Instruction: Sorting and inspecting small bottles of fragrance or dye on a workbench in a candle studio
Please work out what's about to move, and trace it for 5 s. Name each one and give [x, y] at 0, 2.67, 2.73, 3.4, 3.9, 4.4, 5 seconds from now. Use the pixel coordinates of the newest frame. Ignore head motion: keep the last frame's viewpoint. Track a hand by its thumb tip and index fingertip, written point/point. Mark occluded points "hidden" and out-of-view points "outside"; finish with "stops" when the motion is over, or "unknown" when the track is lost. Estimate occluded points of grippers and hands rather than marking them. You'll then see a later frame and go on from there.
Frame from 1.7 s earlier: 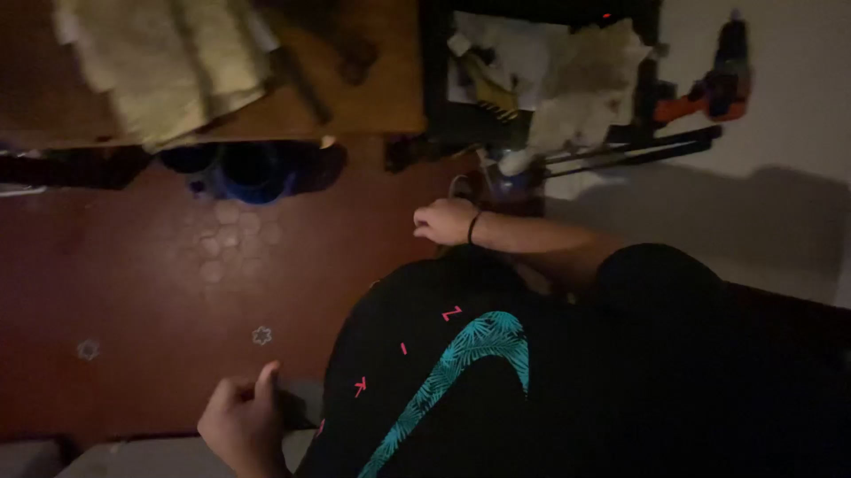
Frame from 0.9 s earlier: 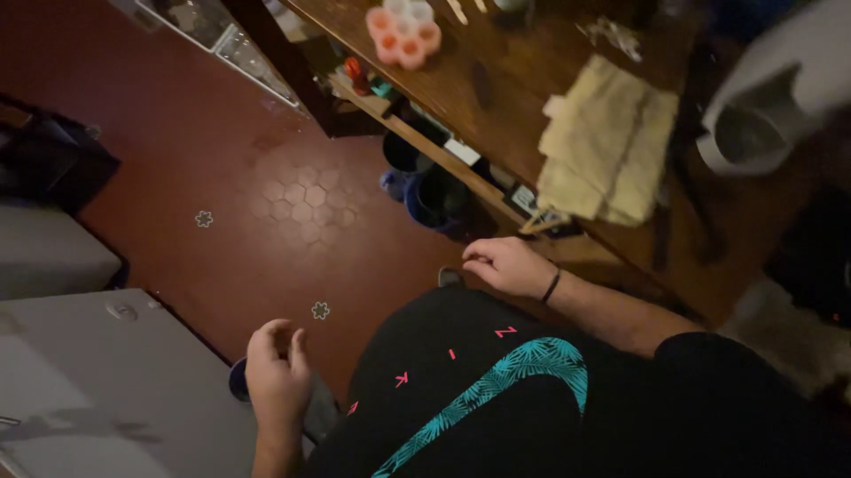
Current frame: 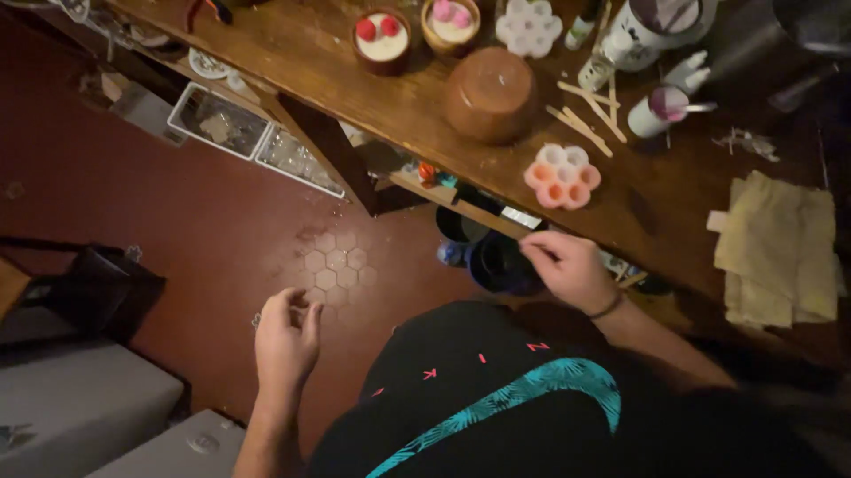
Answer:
left hand: [321, 306]/[303, 293] [141, 7]/[154, 10] outside outside outside outside outside
right hand: [521, 247]/[519, 243] [439, 119]/[437, 126] [389, 93]/[399, 95] [332, 40]/[329, 58] [346, 53]/[340, 64] stops

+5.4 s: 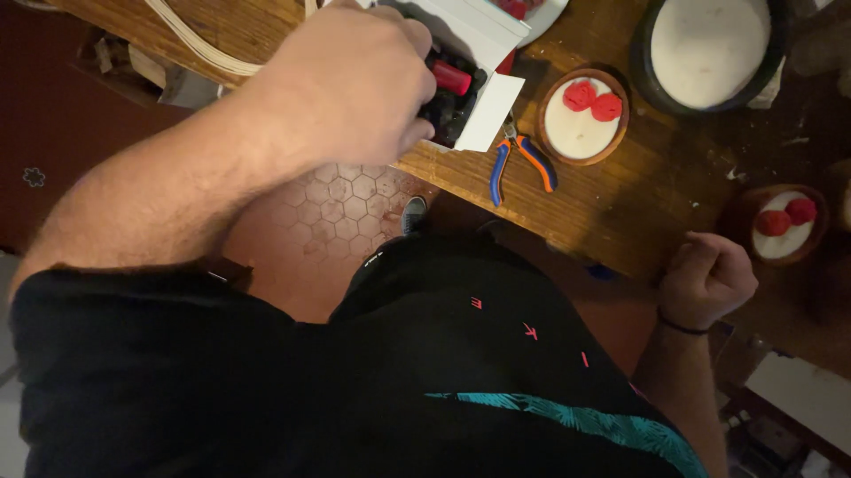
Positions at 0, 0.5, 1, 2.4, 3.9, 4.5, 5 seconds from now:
red dye bottle: hidden hidden hidden [431, 87] [399, 89] [550, 262] [622, 192]
left hand: [429, 130]/[402, 100] [430, 154]/[411, 111] [433, 126]/[391, 106] [397, 62]/[419, 69] [405, 40]/[373, 57] [551, 271]/[529, 253] [546, 281]/[541, 264]
right hand: [717, 239]/[693, 236] [709, 240]/[687, 238] [712, 236]/[687, 238] [707, 236]/[683, 232] [702, 233]/[682, 232] [539, 283]/[562, 232] [609, 203]/[626, 176]

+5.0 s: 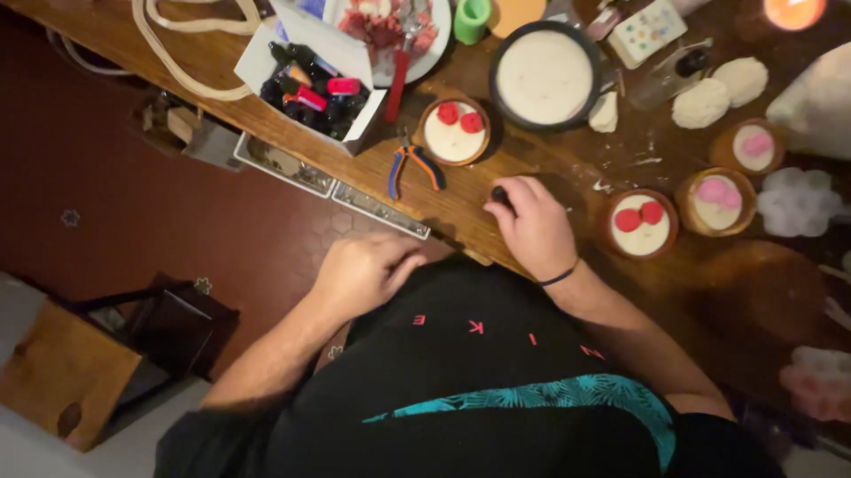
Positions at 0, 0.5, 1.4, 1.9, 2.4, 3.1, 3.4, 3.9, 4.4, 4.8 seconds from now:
crimson dye bottle: [339, 86] [339, 86] [304, 85] [428, 118] [500, 166] stops
pink dye bottle: [307, 96] [307, 96] [307, 96] [307, 96] [311, 97] [398, 169] [475, 193] stops
dark red dye bottle: hidden hidden hidden hidden hidden hidden [304, 101] [300, 92] [295, 83] [292, 76]
left hand: [425, 260]/[423, 247] [362, 241]/[367, 226] [299, 96]/[294, 71] [249, 50]/[243, 30] [280, 103]/[297, 80] [380, 161]/[390, 142] [467, 194]/[473, 177] [301, 99]/[308, 71] [293, 143]/[311, 120] [281, 84]/[293, 51]
right hand: [487, 203]/[497, 180] [503, 218]/[518, 191] [390, 185]/[383, 174] [436, 120]/[434, 103] [502, 166]/[496, 150] [524, 174]/[524, 149] [532, 179]/[530, 157] [524, 227]/[524, 212] stops

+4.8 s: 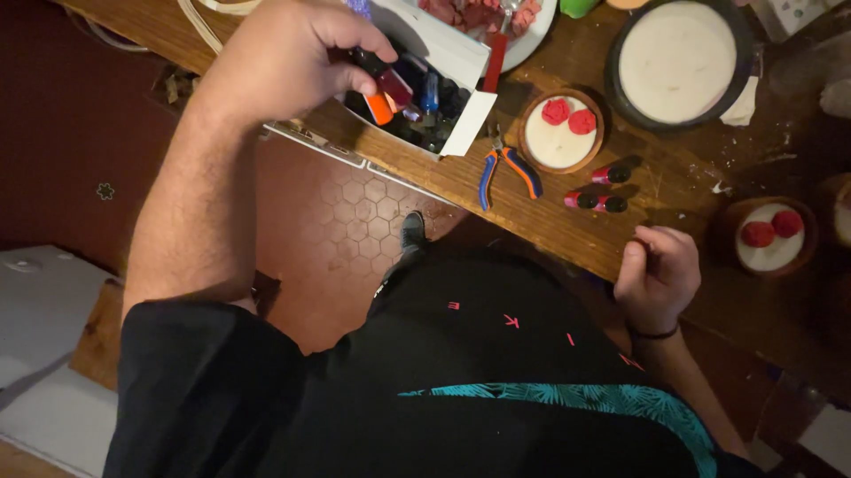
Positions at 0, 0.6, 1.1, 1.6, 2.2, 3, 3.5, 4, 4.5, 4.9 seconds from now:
dark red dye bottle: [390, 82] [402, 92] [425, 105] [408, 109] [448, 99] hidden hidden hidden hidden hidden
bright orange dye bottle: [378, 104] [379, 120] [381, 123] [371, 130] [359, 91] [310, 16] [243, 23] [304, 67] [395, 127] [387, 130]
left hand: [377, 92]/[391, 52] [389, 92]/[395, 73] [410, 75]/[396, 85] [389, 82]/[397, 80] [357, 52]/[357, 40] [282, 13]/[276, 7] [212, 7]/[169, 10] [285, 58]/[254, 45] [399, 119]/[374, 103] [286, 80]/[270, 97]
right hand: [642, 241]/[641, 232] [542, 202]/[539, 195] [440, 125]/[434, 100] [419, 141]/[422, 107] [457, 131]/[436, 99] [691, 156]/[829, 96] unknown

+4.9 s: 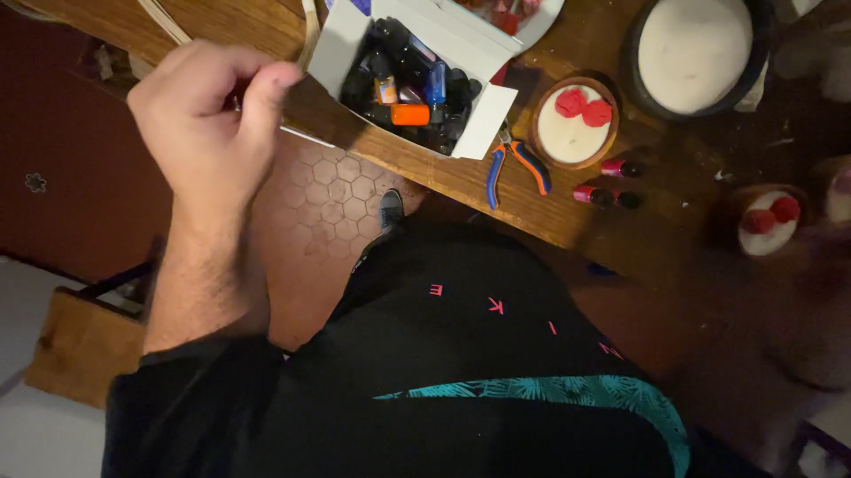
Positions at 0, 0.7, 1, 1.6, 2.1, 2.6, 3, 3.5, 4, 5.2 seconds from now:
bright orange dye bottle: [403, 116] [403, 116] [403, 116] [403, 116] [403, 116] [403, 116] [403, 116] [403, 116] [403, 116] [424, 112]
left hand: [301, 69]/[274, 87] [429, 167]/[391, 181] [472, 183]/[428, 195] [380, 89]/[395, 26] [380, 105]/[395, 64] [381, 129]/[408, 75] [380, 130]/[390, 94] [372, 119]/[396, 107] [389, 120]/[401, 100] [412, 133]/[439, 106]
right hand: [684, 248]/[688, 228] [637, 215]/[645, 195] [655, 243]/[678, 223] [649, 253]/[658, 244] [652, 246]/[656, 244] [656, 241]/[655, 240] stops

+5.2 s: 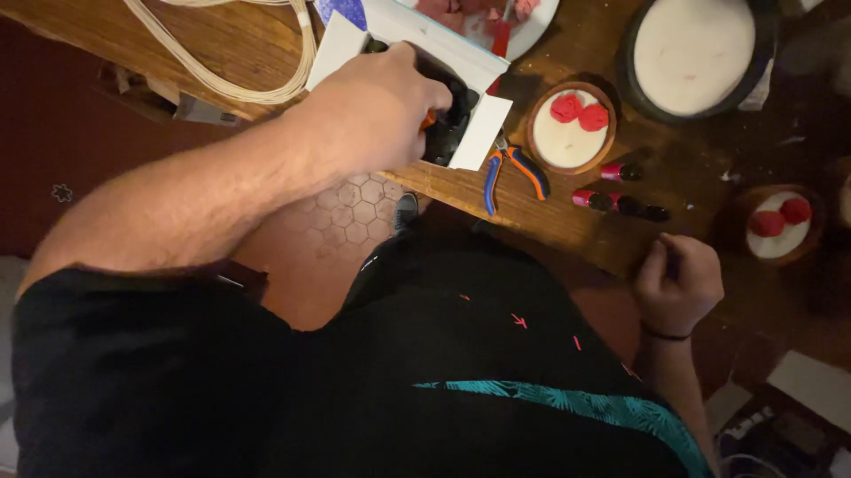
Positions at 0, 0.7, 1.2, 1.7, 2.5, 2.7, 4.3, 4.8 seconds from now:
bright orange dye bottle: [427, 121] [355, 82] [291, 130] [422, 244] [501, 277] [522, 297] [588, 344] [592, 343]
amber orange dye bottle: hidden hidden [350, 161] [447, 273] [550, 283] [578, 308] [640, 338] [647, 338]
dark blue dye bottle: hidden hidden hidden hidden [547, 230] [575, 247] hidden hidden
light blue label dye bottle: hidden hidden hidden hidden [537, 272] [562, 292] [627, 325] [630, 327]
brown label dye bottle: hidden [399, 101] [342, 108] [462, 232] [568, 251] [597, 271] [647, 299] [655, 297]
left hand: [416, 142]/[442, 114] [369, 104]/[392, 64] [334, 149]/[326, 111] [443, 248]/[457, 228] [525, 251]/[557, 230] [551, 282]/[592, 249] [616, 332]/[646, 278] [619, 330]/[654, 292]
right hand: [666, 244]/[662, 240] [666, 244]/[663, 241] [674, 246]/[671, 243] [585, 252]/[575, 251] [610, 237]/[573, 218] [642, 254]/[597, 242] [731, 220]/[716, 231] [679, 290]/[662, 278]

